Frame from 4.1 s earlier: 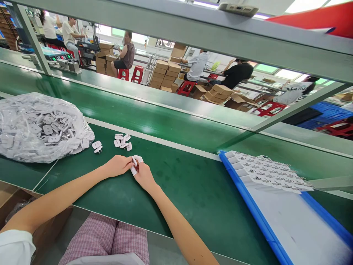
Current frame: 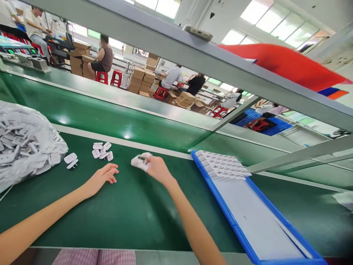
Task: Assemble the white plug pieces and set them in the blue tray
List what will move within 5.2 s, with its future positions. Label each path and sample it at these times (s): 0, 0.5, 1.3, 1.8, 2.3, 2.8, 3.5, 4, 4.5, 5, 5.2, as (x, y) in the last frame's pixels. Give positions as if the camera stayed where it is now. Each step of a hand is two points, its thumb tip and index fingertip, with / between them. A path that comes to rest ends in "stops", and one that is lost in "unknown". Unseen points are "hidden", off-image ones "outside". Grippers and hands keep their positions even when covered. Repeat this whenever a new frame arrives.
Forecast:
white charger body: (137, 162) (104, 180) (111, 178) (111, 178) (111, 178) (110, 178) stops
left hand: (115, 169)/(119, 169) (115, 171)/(120, 176) (122, 186)/(124, 180) (122, 183)/(123, 181) (122, 182)/(122, 181) (122, 183)/(122, 183) (122, 181)/(122, 182) (122, 180)/(120, 183) (121, 180)/(121, 181) (122, 181)/(121, 181) (121, 181)/(122, 176)
right hand: (141, 164)/(142, 160) (114, 179)/(116, 170) (121, 175)/(120, 175) (123, 171)/(122, 173) (124, 171)/(123, 173) (123, 172)/(122, 174) stops

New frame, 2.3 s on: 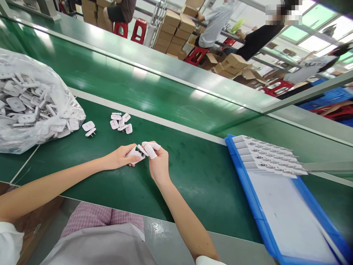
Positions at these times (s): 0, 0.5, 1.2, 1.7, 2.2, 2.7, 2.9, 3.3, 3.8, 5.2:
left hand: (142, 157)/(141, 156) (142, 157)/(141, 157) (142, 156)/(141, 156) (141, 155)/(138, 157) (141, 155)/(140, 155) (142, 156)/(140, 156) (141, 156)/(142, 150) (139, 158)/(138, 144) (139, 159)/(139, 145) (136, 173)/(138, 146)
right hand: (145, 146)/(143, 148) (144, 147)/(142, 148) (143, 145)/(141, 148) (142, 145)/(141, 147) (141, 147)/(140, 148) (142, 147)/(141, 148) (141, 147)/(140, 148) (141, 146)/(140, 147) (142, 147)/(140, 148) (131, 162)/(141, 144)

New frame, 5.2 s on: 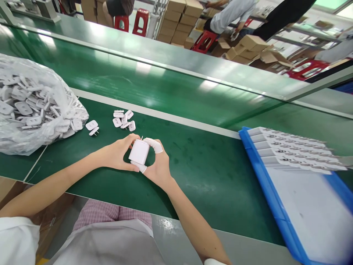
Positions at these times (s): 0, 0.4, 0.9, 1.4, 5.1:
white charger body: (139, 152) (139, 153) (137, 156) (136, 150) outside
left hand: (139, 171)/(141, 144) (136, 162)/(135, 149) (136, 162)/(136, 155) (138, 160)/(131, 155) unknown
right hand: (134, 160)/(143, 141) (136, 163)/(137, 142) (136, 157)/(136, 147) (132, 149)/(135, 144) outside

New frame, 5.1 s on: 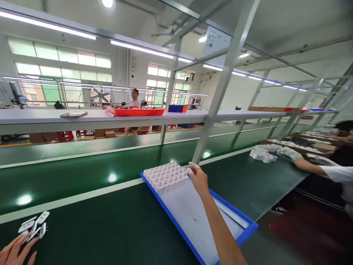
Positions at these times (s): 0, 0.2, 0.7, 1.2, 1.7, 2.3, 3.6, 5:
white plug cap with prongs: hidden hidden (28, 235) (66, 237) (69, 235) (68, 235) (63, 238) (63, 236)
right hand: (189, 169)/(189, 163) (161, 186)/(156, 180) outside/(44, 259) (44, 259)/(45, 259) (46, 247)/(54, 242) (47, 243)/(53, 244) (45, 245)/(49, 241) (47, 241)/(48, 244)

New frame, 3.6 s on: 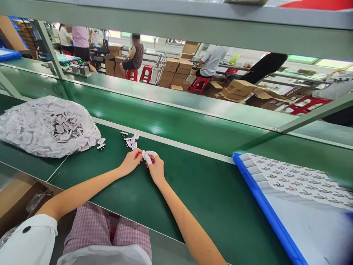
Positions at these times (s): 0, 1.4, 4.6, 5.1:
white plug cap with prongs: (144, 155) (144, 154) (141, 147) (141, 147)

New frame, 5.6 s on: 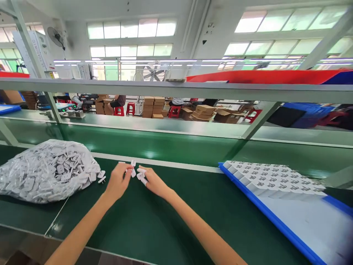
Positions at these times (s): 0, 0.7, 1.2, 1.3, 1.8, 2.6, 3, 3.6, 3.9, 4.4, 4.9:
white plug cap with prongs: (141, 176) (144, 187) (142, 187) stops
left hand: (129, 173)/(132, 171) (145, 187)/(149, 182) (142, 185)/(144, 184) (142, 185)/(143, 184) (140, 185)/(140, 182) (142, 185)/(141, 182) stops
right hand: (142, 179)/(137, 173) (146, 185)/(146, 180) (143, 187)/(145, 182) (143, 187)/(144, 180) stops

